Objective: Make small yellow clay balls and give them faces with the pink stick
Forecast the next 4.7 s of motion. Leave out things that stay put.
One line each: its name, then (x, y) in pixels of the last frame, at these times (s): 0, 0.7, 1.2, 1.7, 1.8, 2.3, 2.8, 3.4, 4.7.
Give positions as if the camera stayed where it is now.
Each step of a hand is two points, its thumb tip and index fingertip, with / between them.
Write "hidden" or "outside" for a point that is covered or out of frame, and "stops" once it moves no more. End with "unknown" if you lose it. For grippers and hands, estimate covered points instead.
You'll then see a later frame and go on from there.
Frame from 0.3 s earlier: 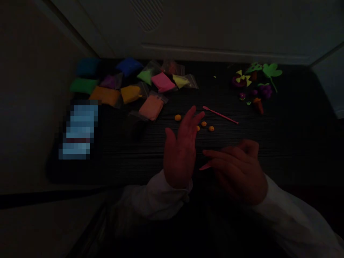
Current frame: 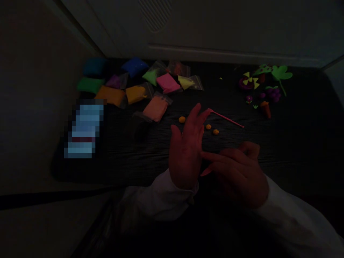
pink plastic clay knife: (208, 171) (224, 161) (220, 166) (220, 167) (220, 167) (245, 143) (241, 138) (239, 136) (242, 138)
left hand: (170, 122)/(207, 106) (208, 142)/(213, 140) (208, 163)/(214, 167) (211, 169)/(214, 171) (209, 168)/(213, 171) (194, 148)/(196, 156) (184, 157)/(186, 173) (179, 209)/(182, 221) unknown
right hand: (215, 167)/(208, 168) (231, 161)/(226, 159) (235, 170)/(227, 167) (230, 181)/(223, 173) (230, 184)/(222, 174) (255, 149)/(251, 143) (250, 146)/(244, 138) (243, 142)/(246, 134) (248, 143)/(244, 138)

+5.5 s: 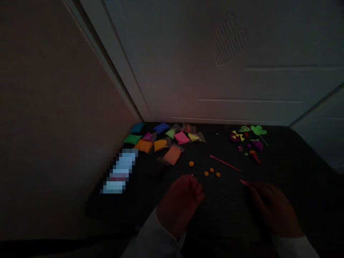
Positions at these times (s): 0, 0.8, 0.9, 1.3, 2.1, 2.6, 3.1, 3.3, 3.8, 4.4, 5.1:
pink plastic clay knife: (245, 183) (249, 183) (249, 183) (256, 187) hidden hidden (253, 186) stops
left hand: (189, 176)/(190, 182) (200, 165)/(204, 172) (201, 165)/(205, 172) (201, 170)/(205, 181) (205, 182)/(210, 191) (213, 185)/(217, 192) (210, 184)/(216, 192) (210, 184)/(216, 194) (213, 188)/(220, 198) (218, 190)/(217, 205) (209, 182)/(210, 177)

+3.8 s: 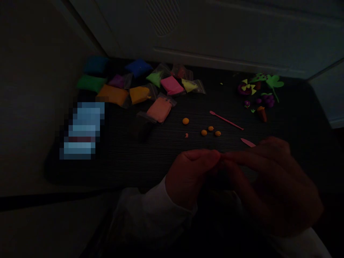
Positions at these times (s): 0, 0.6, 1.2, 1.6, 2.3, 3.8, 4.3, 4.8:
small yellow clay ball: (204, 133) (204, 133) (204, 133) (204, 133) (207, 132) (119, 109) (147, 112) (184, 115)
left hand: (218, 151)/(225, 162) (222, 153)/(219, 169) (209, 144)/(210, 138) (204, 138)/(201, 128) (209, 137)/(206, 131) (124, 116)/(119, 108) (117, 99)/(113, 98) (180, 123)/(178, 110)
right hand: (227, 164)/(227, 157) (224, 163)/(224, 158) (239, 155)/(238, 154) (240, 155)/(239, 156) (240, 153)/(238, 152) (242, 171)/(239, 161) unknown

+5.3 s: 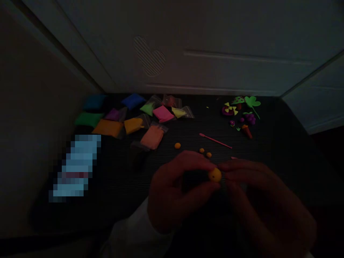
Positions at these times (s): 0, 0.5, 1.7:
right hand: (229, 186)/(227, 179) (221, 180)/(216, 173) (220, 184)/(212, 167)

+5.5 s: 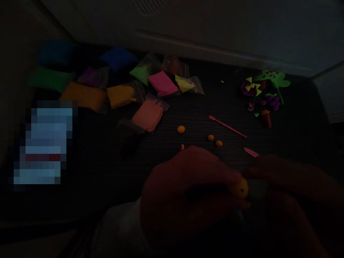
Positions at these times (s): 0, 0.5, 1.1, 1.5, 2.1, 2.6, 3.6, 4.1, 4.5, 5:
thin pink stick: (228, 127) (228, 127) (228, 128) hidden hidden hidden outside (235, 128) (234, 127) (231, 128)
small yellow clay ball: (241, 188) (226, 169) (219, 167) (224, 172) (233, 185) (233, 184) (224, 164) (221, 162) (219, 160) (204, 150)
left hand: (247, 206)/(262, 187) (228, 181)/(237, 160) (225, 177)/(225, 158) (220, 181)/(229, 162) (226, 193)/(243, 177) (225, 191)/(241, 177) (217, 162)/(225, 153) (215, 157)/(219, 140) (208, 153)/(217, 149) (198, 145)/(197, 140)

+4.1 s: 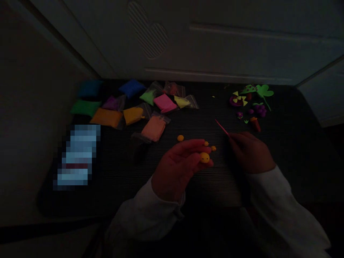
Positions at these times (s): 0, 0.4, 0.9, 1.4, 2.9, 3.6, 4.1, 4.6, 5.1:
small yellow clay ball: (204, 158) (203, 157) (193, 150) (189, 147) (197, 145) stops
tiny peach clay piece: (182, 153) (182, 153) (182, 153) (182, 153) (182, 153) (182, 153) (184, 155) (206, 180) (208, 199)
left hand: (201, 156)/(203, 143) (197, 153)/(202, 149) (189, 147)/(189, 144) (188, 147)/(184, 142) (195, 147)/(197, 144) (183, 155)/(184, 145) (182, 156)/(184, 155) (202, 183)/(203, 160) (207, 203)/(213, 170)
right hand: (231, 140)/(227, 134) (230, 140)/(226, 134) (229, 140)/(225, 136) (227, 142)/(222, 138) (226, 145)/(222, 139) (227, 145)/(224, 140) (229, 144)/(226, 138) (226, 192)/(219, 177) (216, 210)/(206, 201)

